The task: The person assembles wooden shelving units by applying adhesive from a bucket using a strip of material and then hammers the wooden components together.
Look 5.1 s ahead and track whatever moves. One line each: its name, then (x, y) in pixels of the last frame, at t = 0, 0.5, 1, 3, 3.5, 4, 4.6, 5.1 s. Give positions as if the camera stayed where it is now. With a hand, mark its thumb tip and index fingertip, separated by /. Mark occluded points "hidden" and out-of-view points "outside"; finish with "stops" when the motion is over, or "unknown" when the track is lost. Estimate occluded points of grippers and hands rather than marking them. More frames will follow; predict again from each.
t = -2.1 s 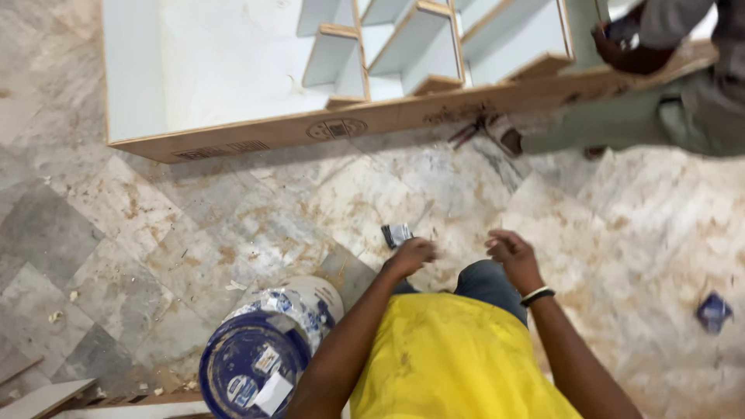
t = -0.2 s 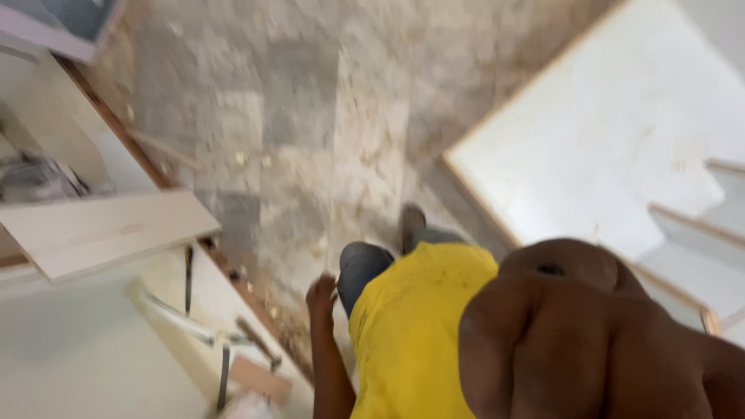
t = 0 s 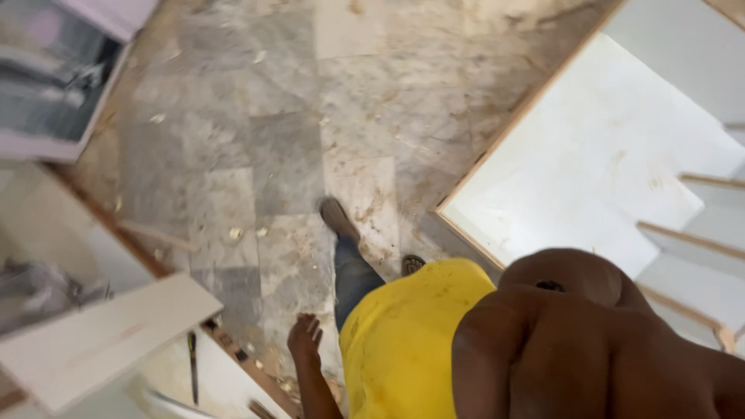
left hand: (301, 309)/(311, 310) (304, 46)/(306, 51) outside unknown

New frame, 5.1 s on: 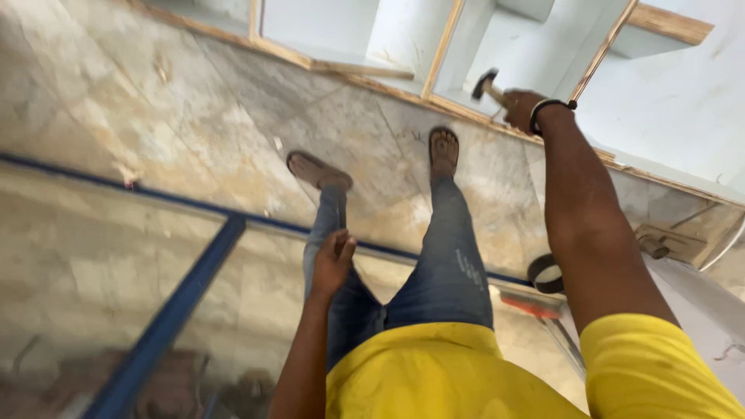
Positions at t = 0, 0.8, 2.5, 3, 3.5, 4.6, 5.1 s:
hammer with wooden handle: (503, 100) (320, 199) (38, 16) (72, 102) outside (51, 104) (75, 88)
left hand: (352, 246)/(346, 236) (57, 211)/(61, 203) outside outside outside outside outside
right hand: (507, 127)/(503, 115) (299, 197)/(307, 201) (21, 43)/(41, 64) (41, 108)/(50, 117) outside (28, 89)/(41, 96) (59, 81)/(62, 80)

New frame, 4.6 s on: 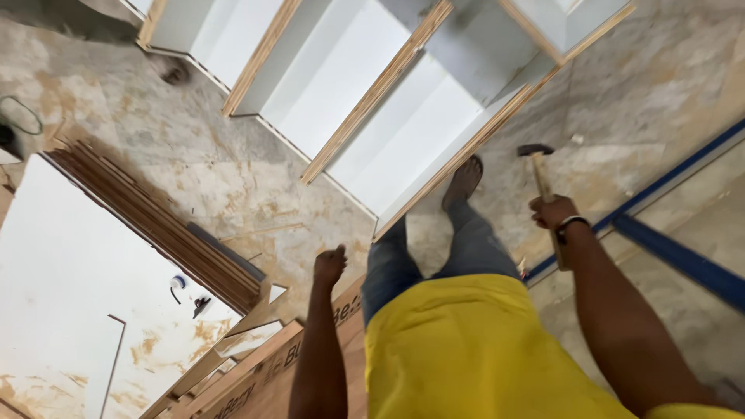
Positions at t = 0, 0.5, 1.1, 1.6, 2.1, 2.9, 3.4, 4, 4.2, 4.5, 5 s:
hammer with wooden handle: (547, 198) (517, 200) (568, 173) (442, 7) (463, 129) (382, 201) (400, 222) (506, 187) (506, 144) (487, 100) (464, 106)
narrow white plywood shelf section: (314, 81) (314, 81) (308, 39) (289, 38) (288, 68) (326, 69) (328, 78) (271, 69) (264, 70) (268, 69) (279, 70)
left hand: (345, 242)/(347, 257) (367, 222)/(358, 247) (370, 225)/(365, 244) (371, 221)/(370, 238) (369, 223)/(371, 242) (355, 223)/(346, 240) (358, 232)/(354, 252) (352, 236)/(355, 251) stops
right hand: (529, 205)/(531, 205) (505, 206)/(504, 205) (551, 178)/(549, 177) (446, 26)/(447, 33) (469, 133)/(477, 128) (388, 215)/(392, 215) (407, 237)/(409, 236) (485, 195)/(484, 189) (486, 149)/(492, 141) (473, 109)/(477, 104) (457, 116)/(463, 116)

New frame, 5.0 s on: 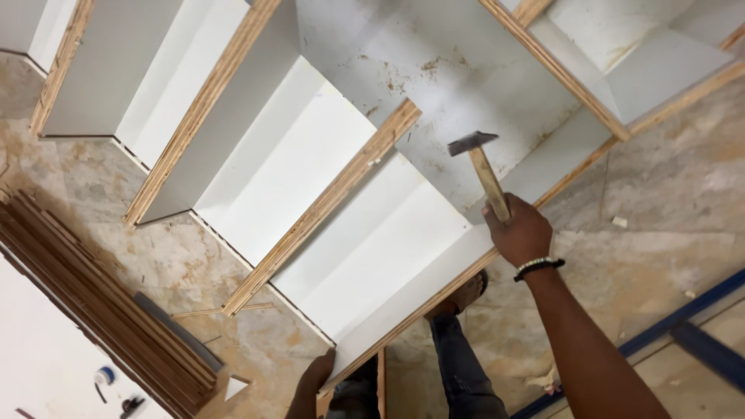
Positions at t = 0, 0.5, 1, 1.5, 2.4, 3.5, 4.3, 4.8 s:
narrow white plywood shelf section: (239, 134) (234, 133) (236, 133) (239, 129) (243, 112) (236, 120) (232, 134) (245, 131)
left hand: (334, 339)/(334, 358) (337, 342)/(335, 359) (336, 340)/(335, 357) (337, 346)/(322, 364) (470, 257)/(451, 251) (470, 258)/(455, 250) (472, 259)/(454, 259) (476, 259)/(454, 261)

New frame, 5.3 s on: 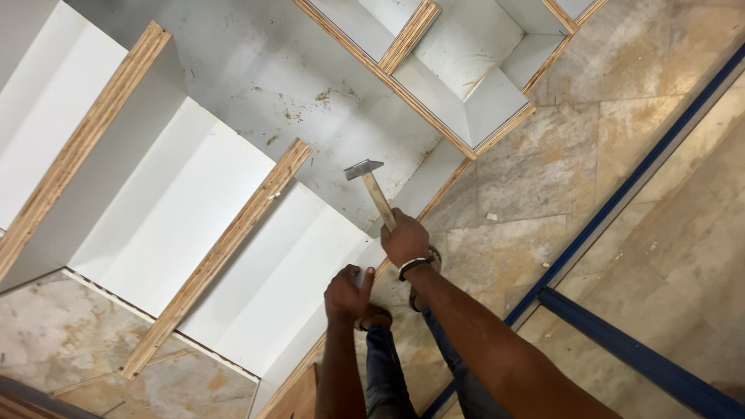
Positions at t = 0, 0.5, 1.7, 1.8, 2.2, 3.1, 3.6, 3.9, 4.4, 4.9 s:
hammer with wooden handle: (383, 209) (384, 208) (384, 207) (384, 205) (383, 203) (391, 193) (397, 188) (392, 187) (382, 208) (399, 180)
narrow white plywood shelf section: (116, 180) (110, 184) (107, 180) (109, 181) (106, 182) (105, 182) (111, 173) (105, 177) (104, 190) (100, 194)
right hand: (385, 225)/(391, 220) (385, 226)/(391, 222) (384, 223)/(391, 220) (384, 222)/(391, 220) (384, 223)/(390, 220) (386, 214)/(393, 205) (397, 212)/(402, 205) (393, 212)/(400, 204) (384, 219)/(392, 216) (391, 204)/(380, 204)

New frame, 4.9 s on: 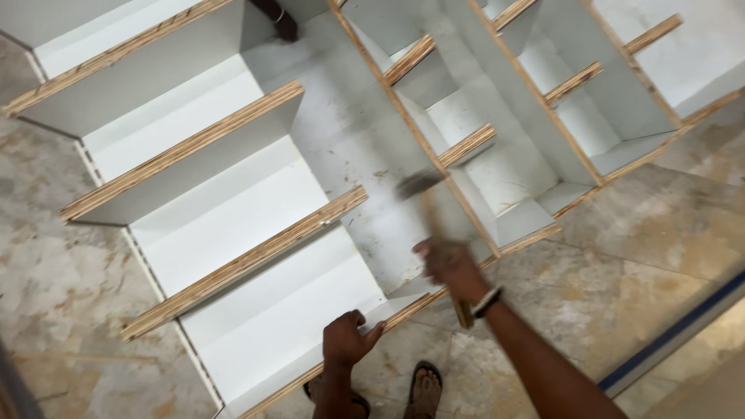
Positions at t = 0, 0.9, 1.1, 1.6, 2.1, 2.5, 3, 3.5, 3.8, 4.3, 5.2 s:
hammer with wooden handle: (438, 239) (365, 296) (365, 299) (361, 298) (360, 300) (359, 301) stops
left hand: (384, 324)/(361, 326) (367, 321)/(361, 326) stops
right hand: (425, 255)/(415, 254) (370, 307)/(373, 300) (372, 308)/(373, 301) (371, 313)/(373, 301) stops

